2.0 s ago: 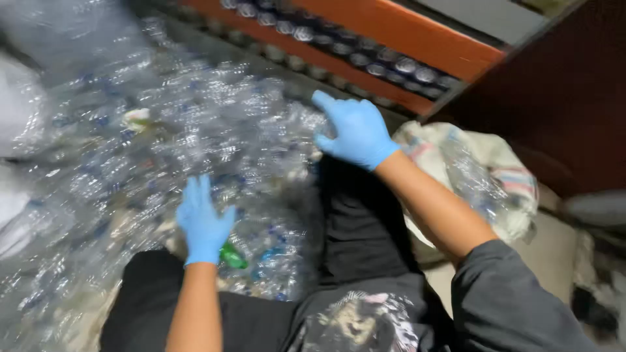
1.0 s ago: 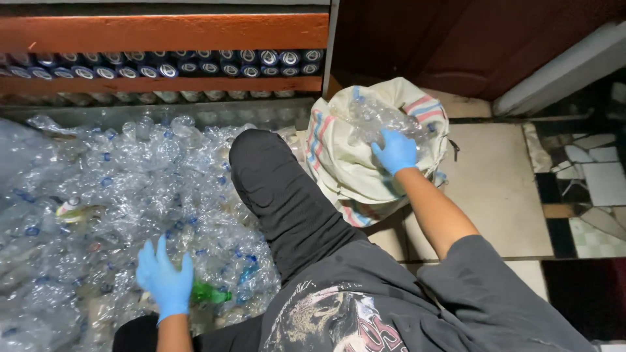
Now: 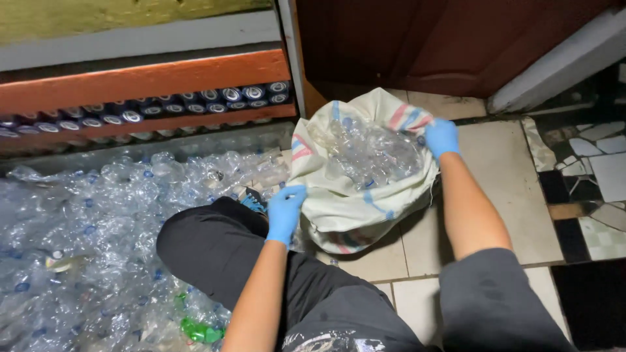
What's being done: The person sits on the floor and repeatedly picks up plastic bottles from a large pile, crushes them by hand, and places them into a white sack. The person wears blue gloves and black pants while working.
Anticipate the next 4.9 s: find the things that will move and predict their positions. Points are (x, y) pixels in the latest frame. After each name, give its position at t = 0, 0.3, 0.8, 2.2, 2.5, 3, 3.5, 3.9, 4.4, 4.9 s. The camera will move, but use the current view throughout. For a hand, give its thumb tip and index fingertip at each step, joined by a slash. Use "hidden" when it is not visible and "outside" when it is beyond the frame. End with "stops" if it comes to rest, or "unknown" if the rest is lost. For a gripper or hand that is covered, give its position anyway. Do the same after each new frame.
white woven sack with red and blue stripes: (364, 171) (377, 138) (393, 187) (234, 195) stops
clear plastic bottle with blue neck ring: hidden hidden hidden (98, 262) (108, 274) (57, 325) (92, 315) (78, 324) (75, 348) outside
left hand: (306, 193)/(304, 187) (254, 180)/(259, 169) (334, 274)/(338, 252) outside/(31, 351) outside (11, 336)/(26, 324) (63, 323)/(82, 314) (48, 333)/(52, 326) outside/(56, 331) outside/(65, 333)
right hand: (431, 129)/(433, 131) (531, 32)/(525, 22) (517, 121)/(510, 110) (122, 277)/(96, 271) (125, 280)/(121, 279) (99, 294)/(77, 305) (99, 285)/(66, 301) (126, 297)/(110, 293) (112, 342)/outside outside

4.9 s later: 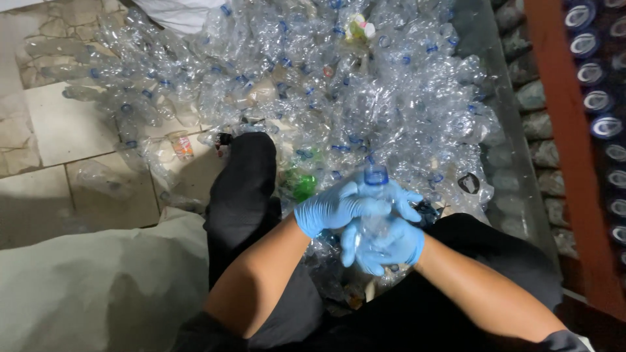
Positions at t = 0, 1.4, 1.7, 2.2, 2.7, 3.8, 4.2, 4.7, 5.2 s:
clear plastic bottle with blue neck ring: (375, 213) (358, 154) (363, 158) (365, 173) (389, 143) outside hidden hidden hidden
left hand: (399, 217)/(412, 204) (371, 132)/(366, 133) (358, 142)/(354, 147) (382, 153)/(391, 153) (349, 127)/(379, 126) (363, 198)/(359, 189) (377, 214)/(370, 170) (385, 199)/(358, 131) (363, 157)/(358, 145)
right hand: (376, 242)/(344, 241) (360, 177)/(365, 150) (369, 175)/(365, 162) (374, 180)/(368, 173) (387, 169)/(397, 141) outside outside (473, 242)/(546, 188) (331, 212)/(341, 207)

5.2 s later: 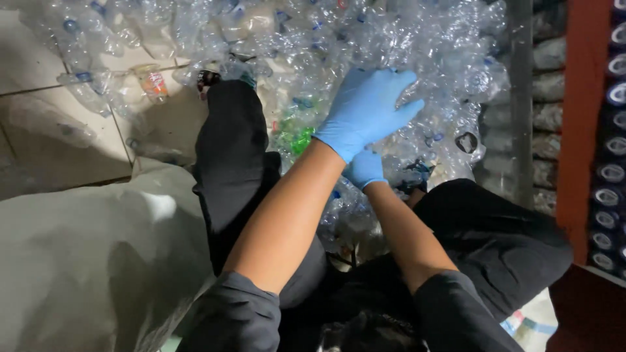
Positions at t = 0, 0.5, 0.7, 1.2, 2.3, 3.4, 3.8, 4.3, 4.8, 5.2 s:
clear plastic bottle with blue neck ring: hidden (430, 123) (470, 102) (402, 102) (411, 106) (406, 105) (412, 120) (404, 114) (460, 102) (469, 141)
left hand: (422, 100)/(412, 86) (417, 109)/(392, 96) (458, 87)/(405, 77) (426, 80)/(422, 78) (432, 84)/(437, 58) (429, 84)/(429, 68) (455, 104)/(462, 76) (438, 98)/(429, 88) (476, 160)/(443, 105) (435, 180)/(444, 149)
right hand: (342, 162)/(352, 157) (429, 138)/(432, 119) (468, 135)/(484, 116) (423, 138)/(434, 109) (435, 121)/(436, 104) (399, 122)/(418, 87) (391, 146)/(390, 120) (398, 124)/(420, 106) (466, 86)/(477, 92) (561, 122)/(500, 53)

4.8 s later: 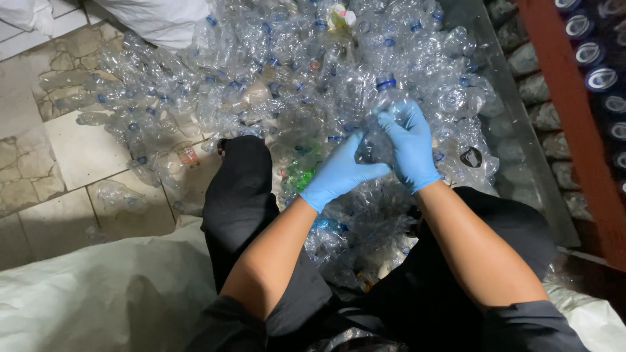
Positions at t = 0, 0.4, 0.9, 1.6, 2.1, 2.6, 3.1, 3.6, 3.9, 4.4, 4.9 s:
white woven sack with red and blue stripes: (585, 315) (585, 315) (585, 315) (585, 315) (585, 315) (585, 315) (585, 315) outside outside (595, 317) (595, 317)
clear plastic bottle with blue neck ring: (381, 127) (395, 158) (380, 131) (383, 147) (419, 137) outside outside outside outside hidden hidden
left hand: (397, 174)/(372, 132) (375, 198)/(385, 169) (378, 161)/(360, 137) (387, 172)/(375, 175) (386, 165)/(378, 150) (362, 190)/(360, 178) (328, 185)/(329, 178) (324, 184)/(324, 175) (339, 198)/(338, 191) (348, 183)/(344, 169) (360, 178)/(355, 166)
right hand: (374, 114)/(386, 116) (431, 129)/(386, 84) (366, 118)/(404, 93) (373, 123)/(374, 119) (409, 115)/(415, 101) outside outside outside outside outside (426, 113)/(432, 88)

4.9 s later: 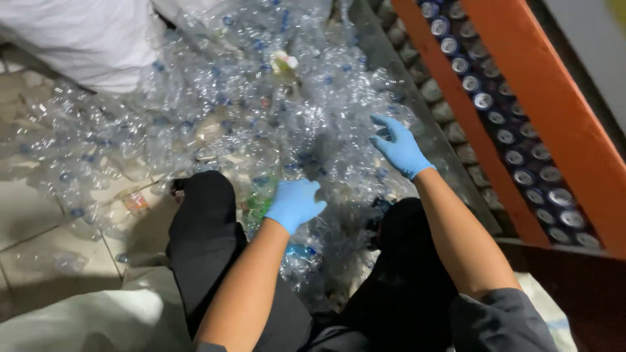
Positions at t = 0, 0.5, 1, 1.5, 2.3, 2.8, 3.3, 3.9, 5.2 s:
clear plastic bottle with blue neck ring: hidden (357, 131) (369, 113) (310, 150) (320, 175) (291, 156) (293, 163) (313, 180) outside
left hand: (323, 202)/(317, 192) (329, 192)/(321, 185) (338, 163)/(320, 159) (296, 132)/(298, 132) (330, 149)/(330, 156) (278, 124)/(281, 138) (282, 139)/(278, 145) (328, 169)/(319, 163) (324, 232)/(314, 217)
right hand: (370, 140)/(372, 120) (349, 146)/(349, 130) (384, 115)/(385, 104) (335, 171)/(331, 130) (327, 194)/(308, 180) (305, 182)/(317, 131) (299, 172)/(296, 141) (309, 196)/(303, 187) outside

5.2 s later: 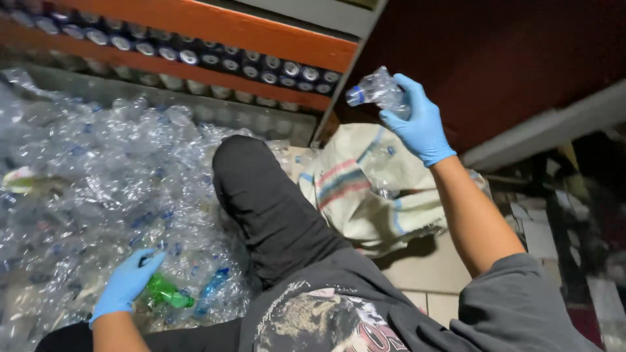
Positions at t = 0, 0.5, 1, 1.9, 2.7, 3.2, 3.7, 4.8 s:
clear plastic bottle with blue neck ring: (379, 93) (389, 184) hidden hidden hidden hidden hidden hidden
crumpled clear plastic bottle: hidden hidden hidden hidden (189, 247) (146, 218) (132, 229) (158, 230)
left hand: (164, 254)/(156, 252) (162, 266)/(138, 281) (148, 257)/(146, 278) (100, 246)/(106, 253) (108, 245)/(109, 250) (112, 239)/(95, 207) (123, 230)/(114, 229) (164, 242)/(149, 233)
right hand: (384, 113)/(397, 78) (403, 162)/(413, 138) (248, 98)/(237, 73) (193, 249)/(173, 245) (198, 256)/(188, 238) (139, 225)/(120, 216) (157, 210)/(106, 206) (177, 219)/(155, 213)

